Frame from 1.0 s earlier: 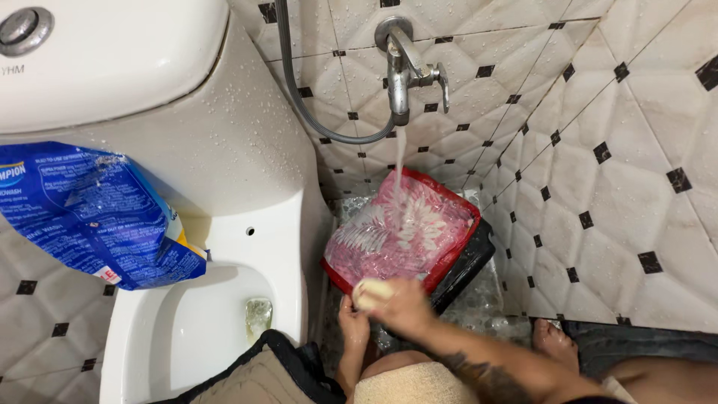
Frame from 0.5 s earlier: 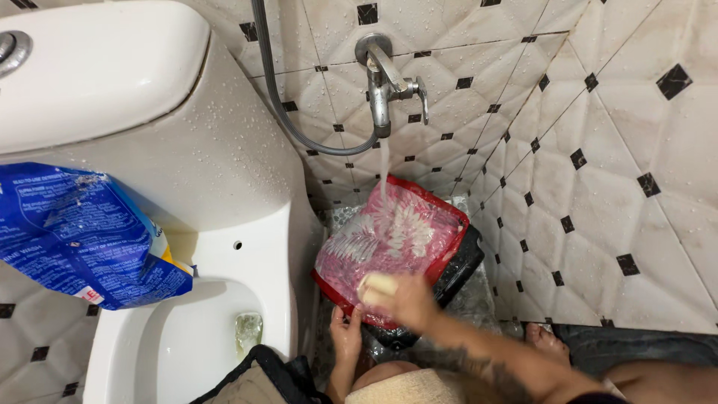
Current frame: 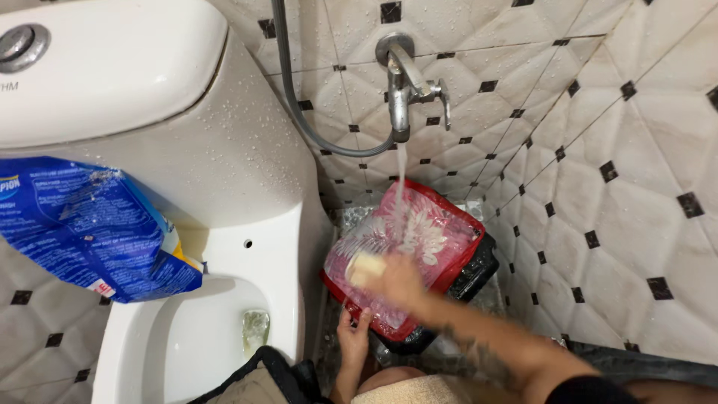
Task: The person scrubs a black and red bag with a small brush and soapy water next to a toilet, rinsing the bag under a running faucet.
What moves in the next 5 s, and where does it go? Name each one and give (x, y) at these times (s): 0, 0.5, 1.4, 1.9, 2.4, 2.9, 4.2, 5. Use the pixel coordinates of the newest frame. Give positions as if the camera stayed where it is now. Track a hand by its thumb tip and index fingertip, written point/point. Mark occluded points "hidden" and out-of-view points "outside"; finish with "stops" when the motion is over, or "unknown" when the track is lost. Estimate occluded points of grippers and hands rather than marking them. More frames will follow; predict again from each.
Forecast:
red and black floral bag: (404, 256) (406, 254) (403, 247) (402, 253) (418, 270) (424, 260) (432, 256) (411, 260)
small cream scrub brush: (366, 270) (363, 249) (367, 315) (438, 195) (377, 261) (358, 296) (468, 170) (468, 239)
left hand: (366, 312)/(364, 308) (371, 309)/(368, 304) (367, 311)/(365, 304) (367, 287)/(360, 280) (368, 304)/(367, 305) (370, 314)/(371, 306) (378, 271)/(373, 272) (381, 306)/(376, 304)
right hand: (369, 285)/(371, 268) (368, 257)/(374, 247) (371, 318)/(379, 291) (435, 213)/(451, 180) (378, 290)/(385, 264) (369, 294)/(378, 267) (462, 157)/(465, 155) (459, 256)/(479, 226)

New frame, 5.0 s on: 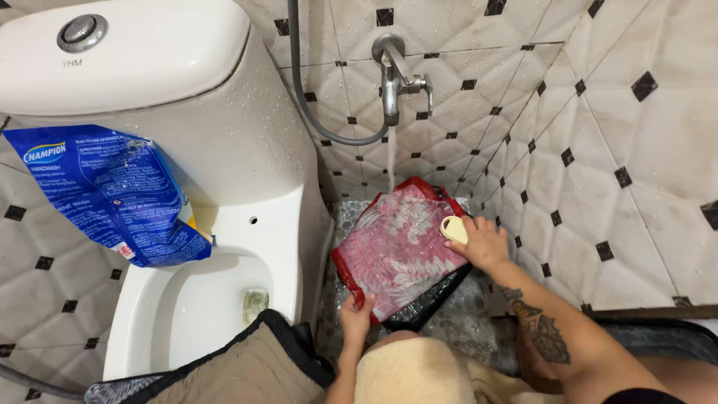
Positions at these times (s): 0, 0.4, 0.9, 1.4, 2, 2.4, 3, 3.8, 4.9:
red and black floral bag: (402, 249) (386, 247) (394, 258) (398, 256) (402, 242) (401, 248) (392, 240) (390, 249) (417, 252)
small cream scrub brush: (454, 230) (420, 217) (400, 204) (384, 212) (348, 310) (350, 253) (412, 192) (405, 208) (345, 304)
left hand: (372, 292)/(369, 291) (356, 294)/(354, 294) (359, 305)/(357, 296) (360, 307)/(358, 298) (360, 305)/(358, 297) (357, 309)/(355, 301) (360, 279)/(356, 275) (354, 283)/(356, 281) (367, 305)/(367, 309)
right hand: (446, 245)/(465, 218) (408, 235)/(433, 214) (381, 224)/(404, 210) (366, 232)/(390, 210) (355, 303)/(370, 275) (341, 276)/(358, 249) (408, 208)/(427, 185) (396, 221)/(415, 205) (353, 278)/(361, 250)

